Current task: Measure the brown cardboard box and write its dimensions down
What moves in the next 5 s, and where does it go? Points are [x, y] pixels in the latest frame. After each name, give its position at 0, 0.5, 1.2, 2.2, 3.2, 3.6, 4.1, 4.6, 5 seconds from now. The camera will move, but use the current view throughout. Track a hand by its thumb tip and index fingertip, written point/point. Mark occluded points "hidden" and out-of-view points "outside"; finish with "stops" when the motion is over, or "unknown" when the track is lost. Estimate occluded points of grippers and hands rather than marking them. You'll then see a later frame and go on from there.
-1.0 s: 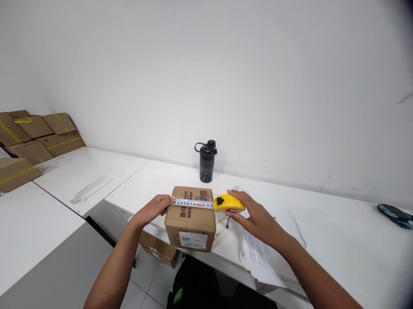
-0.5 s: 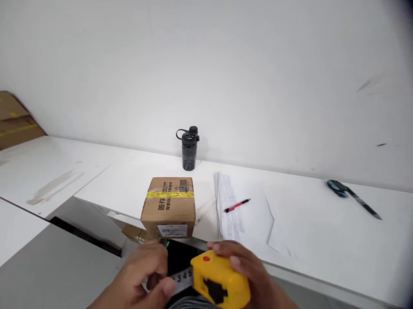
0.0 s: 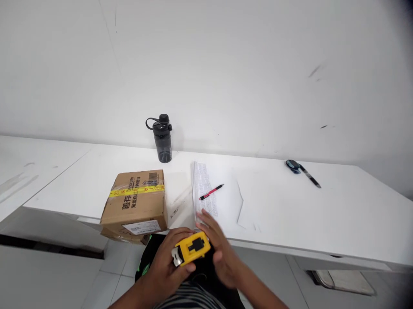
yellow tape measure: [192, 248] [209, 240] [202, 231] [203, 230] [203, 231] [204, 239] [171, 297] [134, 282] [175, 191]
red and black pen: [212, 191] [225, 192] [235, 213] [237, 214] [238, 213] [238, 215] [202, 212] stops
left hand: [193, 267]/[195, 236] [213, 254]/[211, 231] [203, 241]/[202, 223] [202, 238]/[202, 225] [204, 240]/[202, 224] [209, 254]/[204, 230] outside/[156, 280] outside/[67, 292] [102, 201]/[98, 216]
right hand: [213, 249]/[202, 218] [220, 194]/[217, 195] [212, 206]/[224, 219] [214, 206]/[227, 218] [215, 205]/[227, 219] [215, 207]/[219, 220] [184, 288]/[175, 228] [154, 264]/[147, 239] [181, 193]/[182, 178]

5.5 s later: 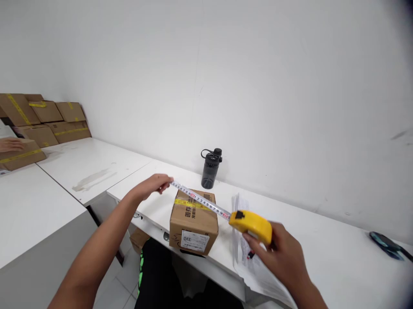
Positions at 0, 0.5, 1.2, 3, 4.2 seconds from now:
yellow tape measure: [250, 226] [194, 238] [233, 225] [227, 201] [223, 204]
left hand: [178, 180]/[173, 187] [205, 189]/[197, 195] [223, 189]/[214, 198] [185, 220]/[173, 200] [187, 221]/[177, 199]
right hand: [239, 236]/[251, 230] [182, 244]/[201, 248] [222, 237]/[234, 225] [226, 208]/[230, 204] [219, 210]/[221, 200]

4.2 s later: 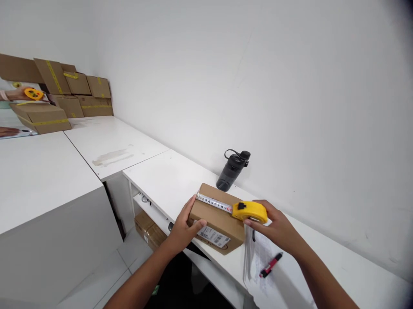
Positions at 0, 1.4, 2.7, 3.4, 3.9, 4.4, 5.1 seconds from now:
yellow tape measure: [250, 212] [261, 302] [259, 301] [261, 303] outside [251, 277] [293, 227]
small brown cardboard box with yellow tape: [218, 218] [221, 210] stops
red and black pen: [271, 264] [320, 305] [320, 300] [327, 305] [309, 296] [277, 250] [277, 250]
left hand: [205, 220]/[195, 194] outside/[262, 292] outside/[262, 292] outside/[264, 292] outside/[270, 308] [252, 300]/[245, 250] [209, 180]/[198, 185]
right hand: [244, 217]/[245, 206] [292, 267]/[286, 281] [289, 269]/[299, 296] [292, 268]/[296, 295] [286, 265]/[282, 266] outside/[253, 250] [287, 235]/[296, 218]

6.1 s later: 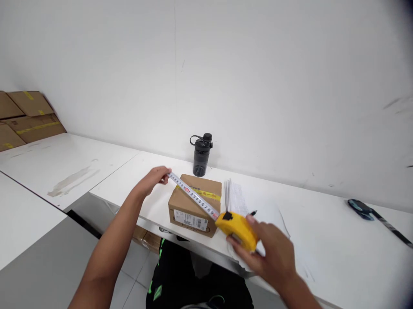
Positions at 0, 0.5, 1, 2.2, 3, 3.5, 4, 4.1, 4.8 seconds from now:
yellow tape measure: [237, 230] [188, 240] [202, 222] [172, 181] [216, 193] [223, 196] [188, 190] [181, 188] [228, 194]
small brown cardboard box with yellow tape: [195, 204] [195, 204] [195, 204] [187, 213] [191, 209] [189, 209] [189, 213] [189, 213] [190, 206]
left hand: [173, 169]/[169, 177] [209, 176]/[202, 181] [207, 171]/[200, 179] [173, 223]/[163, 193] [172, 209]/[165, 189] [171, 208]/[166, 189] [171, 208]/[166, 190] [171, 209]/[166, 190] [175, 208]/[167, 189]
right hand: [232, 237]/[242, 213] [173, 243]/[187, 217] [193, 225]/[201, 206] [170, 184]/[170, 170] [214, 201]/[212, 184] [222, 205]/[220, 187] [184, 198]/[185, 184] [177, 196]/[177, 184] [223, 202]/[235, 183]

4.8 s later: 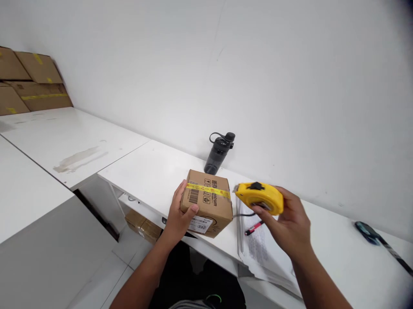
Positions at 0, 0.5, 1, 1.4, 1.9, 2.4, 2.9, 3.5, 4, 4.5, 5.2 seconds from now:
yellow tape measure: [259, 197] [294, 255] [259, 236] [243, 229] stops
small brown cardboard box with yellow tape: [207, 203] [203, 187] stops
red and black pen: [255, 227] [255, 227] [255, 227] [305, 254] [305, 267] [305, 268] [306, 267] [311, 269] [313, 267] stops
left hand: [196, 203]/[185, 182] [227, 224]/[211, 195] [267, 239]/[258, 234] [252, 234]/[243, 223] [245, 233]/[236, 224] [244, 231]/[243, 217] [242, 230]/[243, 216] [242, 230]/[244, 216] [242, 228]/[245, 214] stops
right hand: [254, 205]/[267, 187] [309, 266]/[284, 237] [281, 223]/[270, 211] [289, 231]/[282, 236] [277, 243]/[294, 265] [277, 245]/[292, 266] [278, 245]/[293, 265] [280, 245]/[295, 266] [281, 242]/[287, 264] stops

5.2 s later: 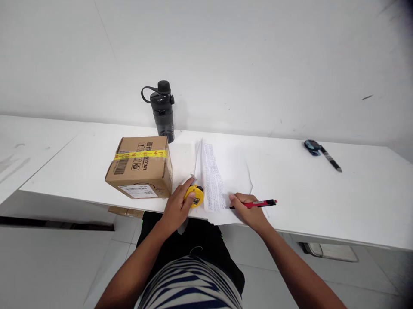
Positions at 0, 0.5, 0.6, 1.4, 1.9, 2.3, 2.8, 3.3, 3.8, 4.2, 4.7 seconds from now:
yellow tape measure: [195, 196] [195, 196] [194, 196] [196, 198] [193, 201] [183, 221] [172, 222] [164, 220] [203, 152] [176, 151] [135, 253]
red and black pen: [255, 204] [255, 204] [255, 205] [256, 206] [217, 184] [213, 192] stops
left hand: [192, 193]/[193, 179] [192, 193]/[193, 179] [192, 193]/[193, 180] [193, 195]/[194, 178] [191, 201]/[192, 183] [171, 239]/[174, 207] [158, 240]/[152, 214] [124, 223]/[130, 224] [95, 155]/[99, 169] [115, 160]/[119, 173] [132, 131]/[130, 141]
right hand: [229, 195]/[235, 211] [229, 195]/[236, 211] [230, 195]/[235, 211] [230, 194]/[228, 205] [227, 183]/[226, 171] [185, 243]/[180, 202] [169, 230]/[172, 209] [178, 221]/[170, 207] [203, 159]/[207, 135] [174, 158]/[173, 136] [122, 267]/[98, 271]

